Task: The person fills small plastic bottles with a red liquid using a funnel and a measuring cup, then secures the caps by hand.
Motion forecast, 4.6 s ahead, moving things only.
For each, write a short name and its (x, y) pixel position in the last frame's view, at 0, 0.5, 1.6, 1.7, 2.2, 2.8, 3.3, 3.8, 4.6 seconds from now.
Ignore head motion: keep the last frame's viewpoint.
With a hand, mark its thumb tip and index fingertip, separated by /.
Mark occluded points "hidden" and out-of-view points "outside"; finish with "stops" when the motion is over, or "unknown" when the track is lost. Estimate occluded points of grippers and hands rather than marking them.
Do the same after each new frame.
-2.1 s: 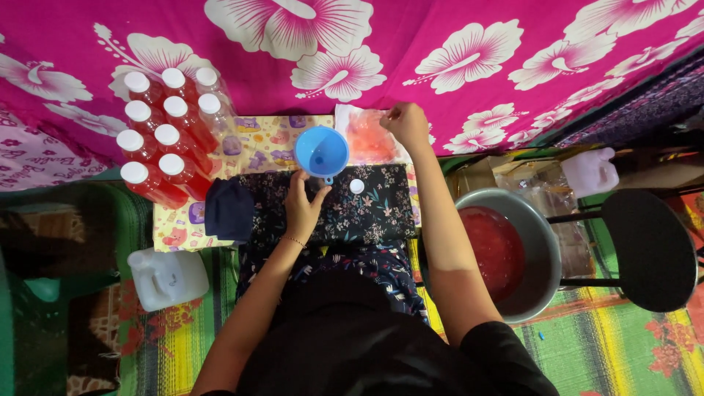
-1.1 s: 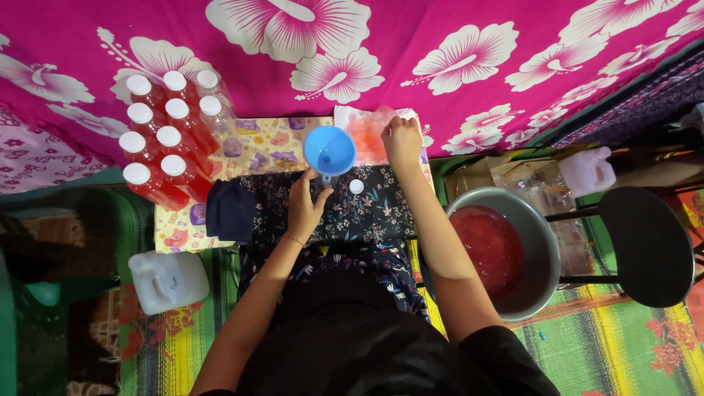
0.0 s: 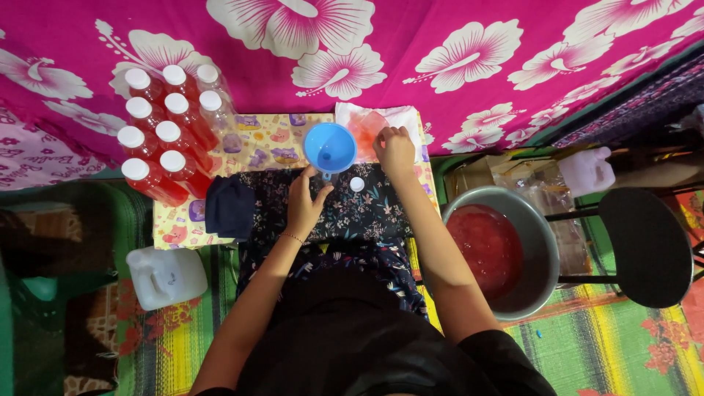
clear plastic measuring cup: (373, 130) (373, 130) (396, 80) (392, 85) (354, 105) (350, 116) (340, 141) (336, 148) (330, 162)
blue plastic funnel: (329, 147) (329, 146) (330, 144) (332, 145) (332, 146) (335, 154) stops
left hand: (333, 184)/(315, 162) (333, 185)/(315, 163) (333, 183)/(316, 158) (331, 182)/(313, 157) (329, 183)/(316, 158) (327, 190)/(321, 169) (327, 197)/(322, 175) (312, 188)/(285, 162) (309, 178)/(300, 174)
right hand: (378, 139)/(382, 140) (375, 140)/(379, 143) (415, 100)/(413, 101) (409, 103)/(409, 106) (372, 133)/(373, 135) (370, 147)/(372, 149) (358, 166)/(363, 171) (353, 170)/(357, 174) (343, 178)/(343, 177)

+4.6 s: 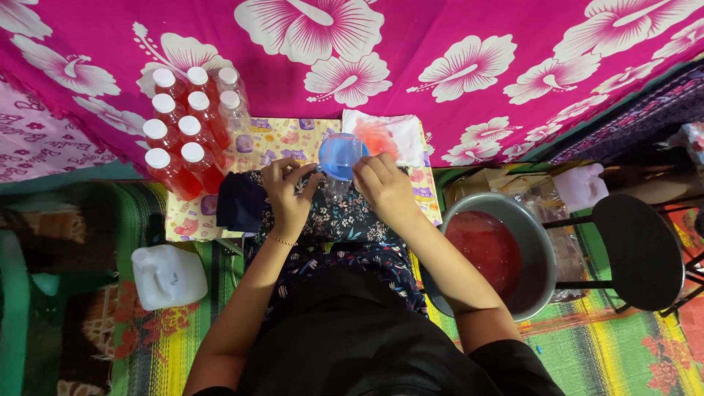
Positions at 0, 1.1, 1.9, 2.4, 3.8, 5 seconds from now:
clear plastic measuring cup: (344, 154) (380, 128) (493, 242) (482, 228) (462, 231) (495, 231)
blue plastic funnel: (342, 157) (342, 157) (342, 157) (343, 158) (356, 167) (356, 165)
left hand: (322, 172)/(314, 168) (354, 200)/(321, 164) (321, 213)/(305, 167) (348, 201)/(327, 175) (355, 206)/(344, 180) (355, 205)/(344, 179)
right hand: (356, 169)/(356, 168) (391, 151)/(391, 152) (501, 250)/(504, 251) (487, 236)/(489, 240) (470, 233)/(472, 236) (508, 236)/(511, 238)

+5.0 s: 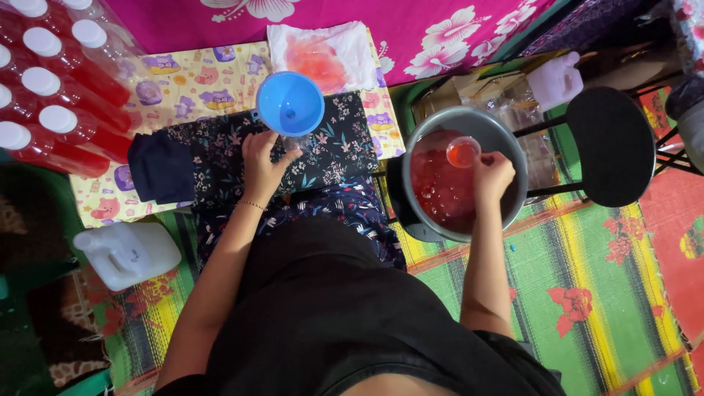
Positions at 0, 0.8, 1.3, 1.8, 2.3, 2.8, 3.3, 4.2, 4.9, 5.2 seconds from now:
clear plastic measuring cup: (462, 153) (453, 146) (440, 174) (445, 155) (394, 106) (306, 59) (285, 63) (278, 73) stops
blue plastic funnel: (289, 105) (288, 104) (291, 107) (287, 111) (276, 103) (272, 112) stops
clear uncapped plastic bottle: (290, 143) (289, 143) (290, 146) (286, 149) (277, 145) (272, 153) stops
left hand: (302, 152)/(282, 123) (300, 153)/(280, 123) (302, 152)/(282, 125) (298, 152)/(280, 123) (288, 155)/(269, 128) (291, 163)/(240, 111) (218, 109)/(220, 86) (232, 107)/(234, 94) (233, 125)/(222, 98) (295, 168)/(263, 126)
right hand: (476, 156)/(479, 158) (467, 154)/(467, 157) (457, 179)/(456, 182) (462, 166)/(459, 166) (419, 115)/(417, 117) (336, 63)/(336, 60) (314, 63)/(315, 68) (308, 73)/(312, 77) stops

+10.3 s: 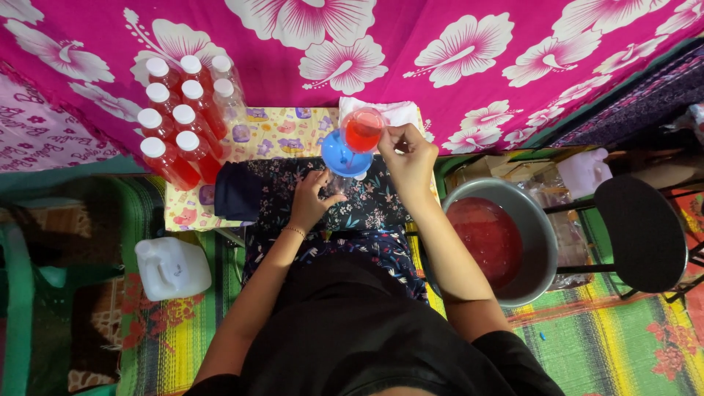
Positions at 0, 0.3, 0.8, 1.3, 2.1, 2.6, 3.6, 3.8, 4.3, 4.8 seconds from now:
clear plastic measuring cup: (363, 129) (358, 129) (350, 126) (345, 122) (341, 114) (342, 109) (353, 102) (354, 101) (360, 99) (368, 99)
right hand: (383, 132)/(386, 132) (379, 133)/(381, 133) (370, 129)/(372, 131) (368, 127)/(370, 129) (364, 117)/(365, 121) (366, 113)/(367, 116) (375, 106)/(376, 110) (376, 105)/(378, 109) (383, 106)/(384, 108) (390, 104)/(392, 108)

